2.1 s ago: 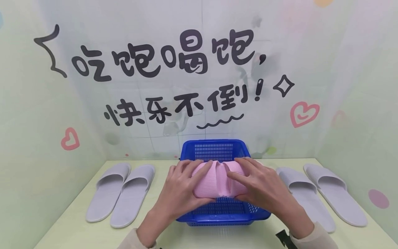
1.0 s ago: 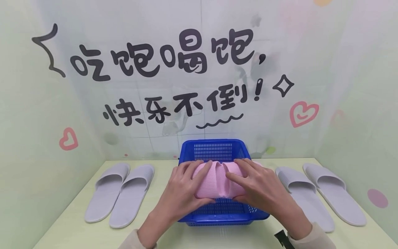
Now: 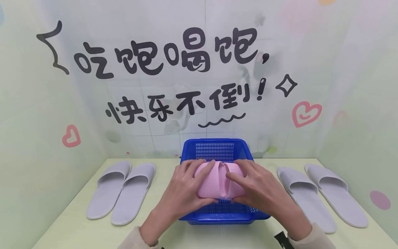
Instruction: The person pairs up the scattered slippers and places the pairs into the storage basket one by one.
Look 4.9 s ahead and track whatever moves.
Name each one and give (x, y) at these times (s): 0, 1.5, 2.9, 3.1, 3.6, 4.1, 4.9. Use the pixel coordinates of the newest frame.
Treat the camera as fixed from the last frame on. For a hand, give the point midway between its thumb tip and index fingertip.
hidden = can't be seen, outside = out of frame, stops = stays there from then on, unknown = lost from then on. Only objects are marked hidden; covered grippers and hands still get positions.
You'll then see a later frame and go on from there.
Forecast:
nested pair of pink slippers: (221, 181) (227, 170) (213, 181) (210, 181) (206, 181) stops
left hand: (210, 182) (187, 156) (184, 172) (184, 174) (183, 175) (183, 175) (176, 164)
right hand: (224, 189) (231, 176) (204, 176) (201, 178) (199, 179) (203, 172) (262, 162)

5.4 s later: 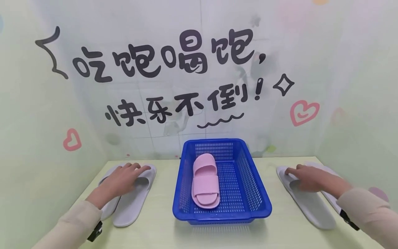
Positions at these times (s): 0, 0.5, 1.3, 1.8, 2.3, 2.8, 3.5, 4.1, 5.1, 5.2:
light gray slipper: (135, 196) (136, 195) (143, 197) (145, 190) (144, 170) (163, 157) (181, 155) (187, 158) (188, 162) (189, 162)
light gray slipper: (306, 198) (303, 199) (295, 202) (292, 192) (291, 163) (269, 154) (253, 155) (253, 159) stops
left hand: (137, 174) (135, 181) (139, 184) (135, 175) (135, 166) (152, 160) (167, 157) (172, 160) (173, 164) (173, 164)
right hand: (285, 179) (290, 181) (289, 188) (288, 178) (286, 158) (270, 153) (258, 153) (259, 159) (258, 162) (258, 162)

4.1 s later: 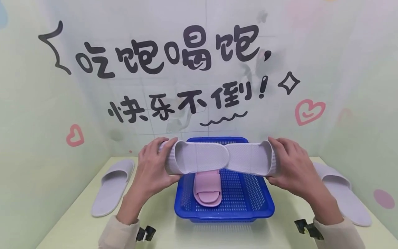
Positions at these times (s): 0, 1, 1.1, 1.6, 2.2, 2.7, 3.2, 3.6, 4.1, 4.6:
light gray slipper: (190, 157) (191, 161) (191, 161) (192, 161) (193, 161) (194, 161) (196, 162) (197, 164) stops
light gray slipper: (257, 158) (257, 161) (257, 161) (255, 162) (255, 163) (254, 162) (253, 163) stops
left hand: (174, 158) (175, 162) (176, 162) (177, 162) (178, 162) (179, 161) (181, 163) (182, 164) (184, 165) (185, 166)
right hand: (262, 158) (262, 162) (262, 162) (261, 162) (259, 162) (258, 163) (257, 164) stops

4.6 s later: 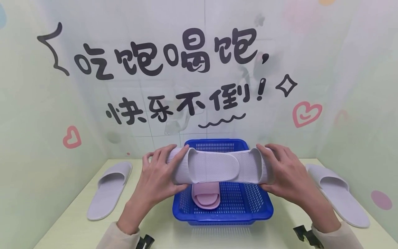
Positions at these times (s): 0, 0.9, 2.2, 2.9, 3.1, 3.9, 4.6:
light gray slipper: (198, 167) (200, 167) (203, 168) (203, 168) (204, 168) (205, 169) (207, 171)
left hand: (183, 167) (184, 168) (188, 170) (189, 170) (189, 170) (191, 172) (193, 173)
right hand: (253, 166) (252, 166) (250, 168) (252, 176) (252, 176) (247, 177) (246, 178)

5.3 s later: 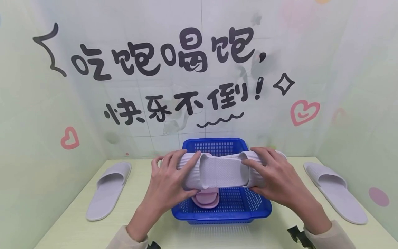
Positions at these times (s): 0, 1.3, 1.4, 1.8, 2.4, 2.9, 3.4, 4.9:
light gray slipper: (208, 172) (212, 173) (212, 173) (212, 173) (214, 174) (214, 175) (215, 176) (216, 178)
light gray slipper: (245, 169) (242, 172) (242, 172) (241, 172) (240, 172) (239, 173) (239, 174) (236, 177)
left hand: (194, 174) (198, 176) (198, 175) (199, 176) (201, 177) (202, 177) (203, 178) (207, 180)
right hand: (241, 176) (237, 179) (236, 179) (236, 178) (236, 180) (235, 181) (234, 182) (230, 186)

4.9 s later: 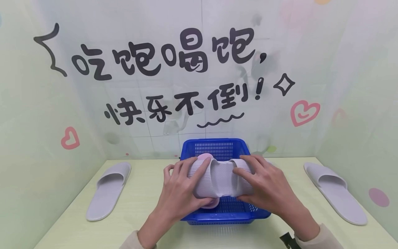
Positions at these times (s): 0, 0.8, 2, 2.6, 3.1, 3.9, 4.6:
light gray slipper: (216, 178) (216, 181) (217, 183) (218, 182) (219, 182) (219, 177) (230, 164)
light gray slipper: (236, 177) (235, 181) (233, 183) (233, 183) (234, 184) (235, 182) (245, 176)
left hand: (207, 180) (209, 182) (212, 185) (214, 185) (214, 184) (210, 180) (185, 161)
right hand: (230, 186) (228, 189) (224, 191) (222, 191) (222, 193) (224, 187) (238, 176)

